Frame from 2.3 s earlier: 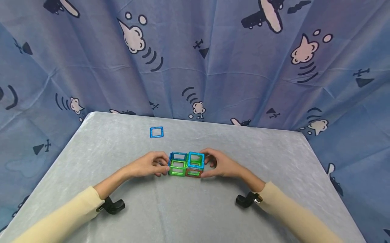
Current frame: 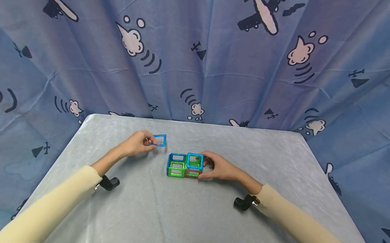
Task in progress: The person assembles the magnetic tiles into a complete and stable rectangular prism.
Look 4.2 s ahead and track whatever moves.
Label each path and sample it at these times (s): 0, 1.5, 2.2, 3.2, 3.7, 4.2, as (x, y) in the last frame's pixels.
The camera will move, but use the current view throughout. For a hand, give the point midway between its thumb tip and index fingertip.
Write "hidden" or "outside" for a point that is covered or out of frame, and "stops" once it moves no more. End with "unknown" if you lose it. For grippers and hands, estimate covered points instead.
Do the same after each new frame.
blue square magnetic tile: (159, 140) (177, 161) stops
left hand: (162, 147) (181, 169) (183, 160) stops

